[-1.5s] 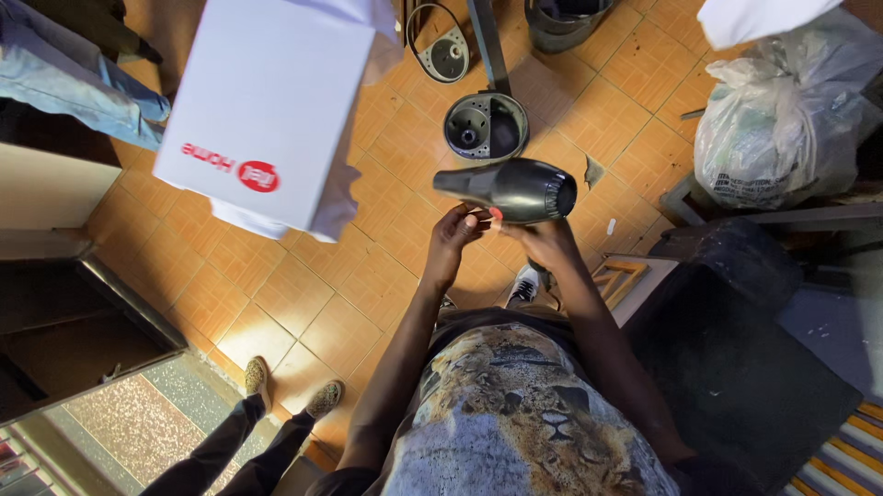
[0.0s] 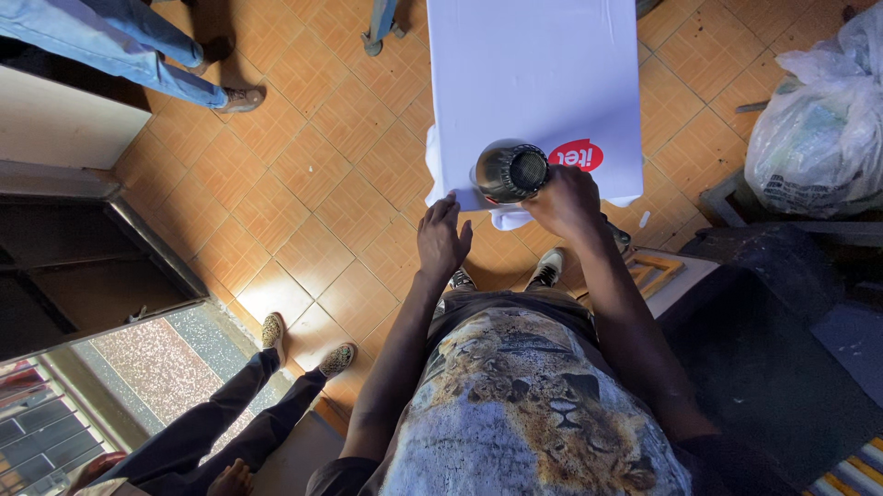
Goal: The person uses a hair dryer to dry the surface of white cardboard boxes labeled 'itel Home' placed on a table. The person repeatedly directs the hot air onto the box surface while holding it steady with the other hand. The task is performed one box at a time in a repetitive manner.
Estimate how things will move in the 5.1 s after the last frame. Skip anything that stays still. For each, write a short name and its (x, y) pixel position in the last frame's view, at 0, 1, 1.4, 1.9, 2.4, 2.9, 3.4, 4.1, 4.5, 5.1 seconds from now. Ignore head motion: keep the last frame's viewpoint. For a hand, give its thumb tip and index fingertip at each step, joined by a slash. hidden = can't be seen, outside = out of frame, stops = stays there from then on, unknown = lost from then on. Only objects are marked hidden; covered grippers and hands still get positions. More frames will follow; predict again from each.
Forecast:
black hair dryer: (510, 172) (496, 161) (516, 154) (540, 157) (551, 157) (605, 154) (561, 157) (572, 155) (559, 173) (477, 158)
white 'itel Home' shirt on board: (534, 94) (499, 99) (505, 101) stops
left hand: (469, 225)/(460, 206) (427, 214)/(424, 201) (426, 218)/(430, 204) (428, 221)/(430, 205) (431, 221)/(432, 205) (430, 220)/(432, 205) (429, 221)/(427, 205) (432, 225)/(431, 209) (429, 218)/(429, 209) (437, 223)/(434, 211)
right hand: (525, 199)/(541, 191) (505, 192)/(521, 181) (524, 186)/(542, 178) (547, 185)/(564, 180) (557, 187)/(574, 177) (610, 188)/(626, 181) (567, 187)/(584, 181) (580, 185)/(593, 179) (559, 207)/(581, 201) (492, 181)/(506, 176)

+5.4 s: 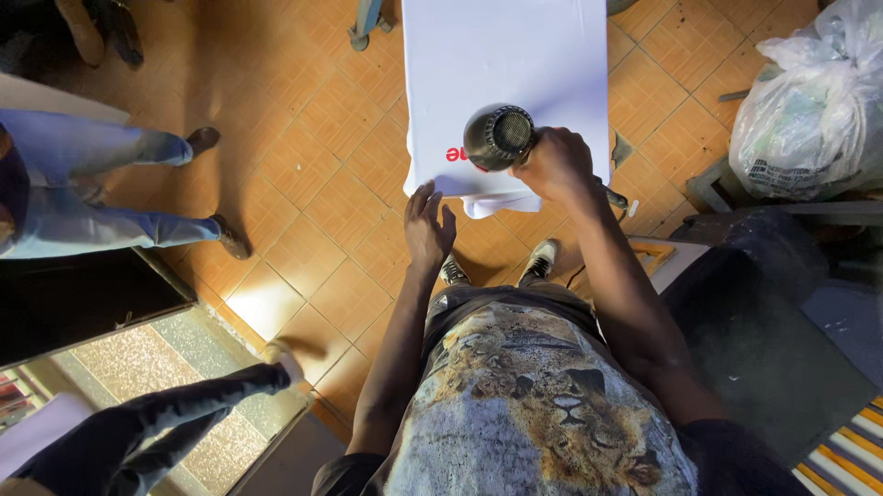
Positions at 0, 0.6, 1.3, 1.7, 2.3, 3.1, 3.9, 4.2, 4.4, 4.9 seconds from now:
black hair dryer: (499, 136) (545, 133) (545, 146) (581, 142) (572, 148) (570, 135) (537, 164) (541, 171) (548, 175) (590, 169)
white 'itel Home' shirt on board: (506, 83) (519, 79) (535, 73) (520, 76) (529, 72) (517, 72) outside stops
left hand: (445, 206)/(442, 192) (464, 205)/(461, 191) (475, 207)/(471, 191) (489, 193)/(452, 163) (485, 208)/(487, 204) (496, 184)/(458, 147) (484, 166)/(506, 161) (481, 153)/(503, 146) (494, 153)/(511, 150) (530, 152)/(551, 151)
right hand: (515, 162)/(529, 157) (554, 163)/(566, 158) (557, 172)/(567, 169) (585, 173)/(604, 167) (586, 175)/(599, 176) (571, 167)/(587, 164) (524, 196)/(532, 176) (525, 199)/(535, 188) (530, 208)/(548, 190) (575, 197)/(574, 170)

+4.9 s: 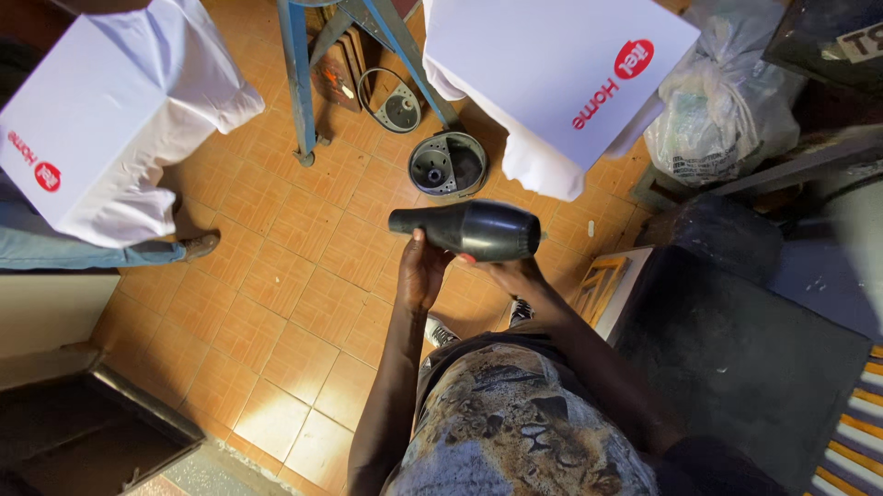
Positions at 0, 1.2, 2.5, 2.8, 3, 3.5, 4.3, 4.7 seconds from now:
black hair dryer: (472, 229) (414, 229) (431, 208) (436, 209) (442, 209) (457, 202) (495, 184) (498, 200)
white 'itel Home' shirt on board: (552, 66) (311, 175) (352, 171) (353, 175) (354, 175) (361, 174) (382, 170) (403, 165)
left hand: (420, 229)/(439, 222) (384, 281)/(379, 269) (382, 283)/(377, 268) (383, 282)/(378, 267) (384, 283)/(379, 268) (386, 285)/(377, 269) (399, 285)/(375, 270) (412, 283)/(388, 266)
right hand: (464, 257)/(456, 234) (424, 251)/(440, 238) (442, 227)/(454, 216) (447, 230)/(460, 217) (455, 233)/(467, 219) (469, 225)/(488, 211) (507, 211)/(524, 201) (512, 222)/(527, 212)

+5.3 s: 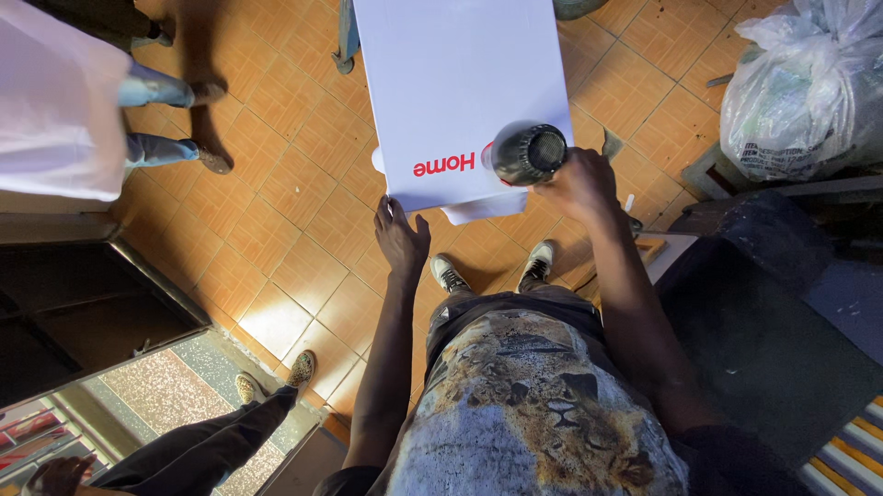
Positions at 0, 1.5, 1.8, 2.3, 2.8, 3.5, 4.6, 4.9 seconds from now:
black hair dryer: (527, 153) (471, 162) (454, 165) (501, 158) (511, 161) (510, 142) (503, 147) (497, 163)
white 'itel Home' shirt on board: (464, 91) (424, 95) (425, 96) (429, 96) (420, 96) (407, 100) (315, 109) (177, 52)
left hand: (419, 221)/(393, 201) (402, 218)/(396, 201) (401, 215)/(385, 197) (402, 210)/(381, 191) (398, 212)/(384, 193) (417, 201)/(389, 179) (427, 213)/(427, 208) (453, 190)/(461, 180)
right hand: (534, 179)/(555, 173) (481, 189)/(496, 180) (471, 189)/(483, 177) (513, 189)/(530, 180) (519, 186)/(537, 185) (516, 170)/(535, 165) (501, 174)/(526, 169) (470, 198)/(487, 176)

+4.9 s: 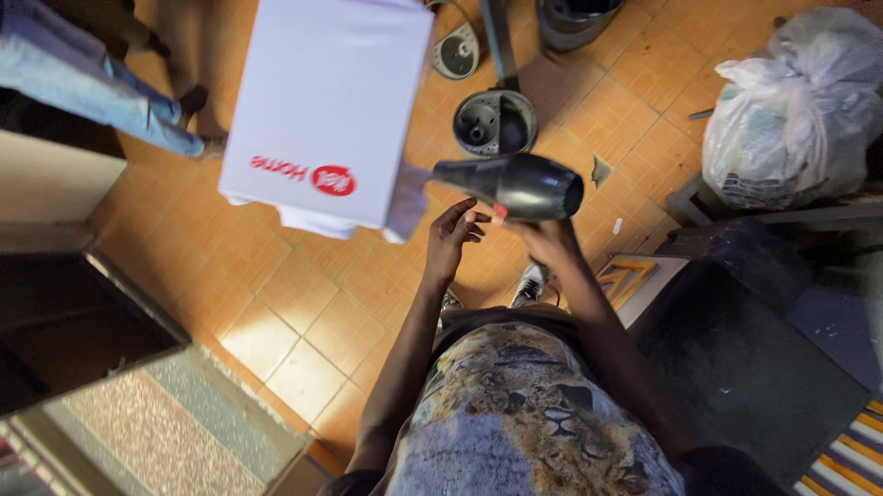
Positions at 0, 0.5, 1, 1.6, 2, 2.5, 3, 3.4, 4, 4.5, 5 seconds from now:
black hair dryer: (517, 186) (521, 208) (555, 202) (574, 170) (510, 183) (473, 176) (492, 167) (509, 167) (526, 168) (559, 152) (539, 174)
white 'itel Home' shirt on board: hidden outside outside (594, 91) (523, 106) (489, 111) (494, 115) (504, 115) (510, 117) (534, 109) (551, 111)
left hand: (472, 211)/(477, 201) (467, 201)/(479, 201) (496, 193)/(515, 190) (502, 224)/(488, 201) (451, 224)/(446, 210) (433, 219)/(422, 212) (434, 218)/(428, 214) (432, 218)/(427, 215) (427, 217)/(424, 214) (429, 219)/(423, 211) (440, 225)/(437, 214)
right hand: (491, 218)/(506, 198) (489, 240)/(505, 226) (535, 230)/(554, 216) (568, 201)/(590, 196) (513, 211)/(530, 203) (492, 201)/(503, 193) (507, 194)/(520, 188) (521, 193)/(534, 187) (542, 195)/(557, 186) (572, 180)/(584, 176) (553, 199)/(566, 193)

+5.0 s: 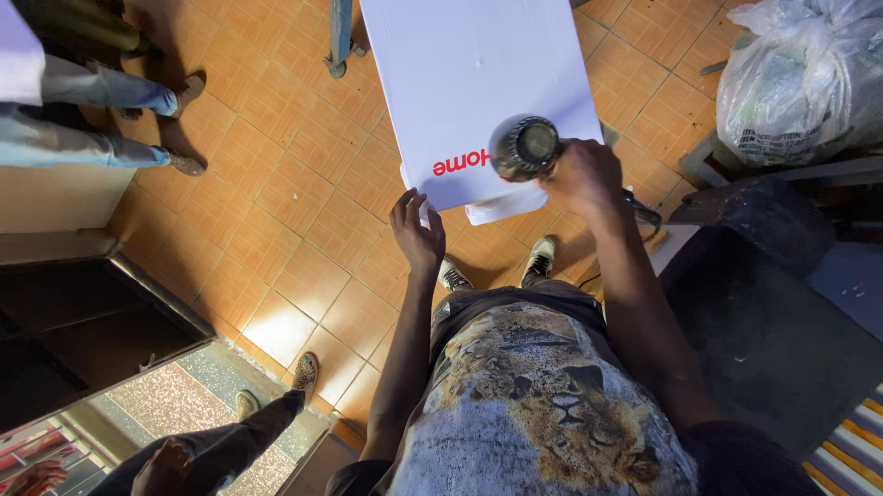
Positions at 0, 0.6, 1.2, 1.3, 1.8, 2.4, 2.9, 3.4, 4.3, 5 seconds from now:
black hair dryer: (524, 149) (545, 141) (482, 152) (453, 156) (497, 142) (461, 149) (512, 147) (542, 141) (545, 127) (514, 141)
white 'itel Home' shirt on board: (480, 88) (478, 90) (473, 94) (473, 93) (470, 90) (468, 92) (462, 90) (458, 97) (457, 90) (379, 96)
left hand: (429, 209)/(426, 197) (436, 216)/(428, 202) (430, 219)/(421, 204) (430, 218)/(422, 204) (423, 220)/(412, 205) (423, 217)/(410, 198) (431, 198)/(406, 177) (484, 189)/(442, 157) (437, 215)/(436, 205) (449, 219)/(452, 214)
right hand: (540, 173)/(554, 166) (565, 167)/(576, 162) (497, 176)/(509, 169) (469, 182)/(482, 171) (516, 168)/(526, 164) (479, 169)/(491, 162) (525, 176)/(537, 166) (557, 170)/(569, 161) (561, 158)/(577, 153) (515, 176)/(527, 154)

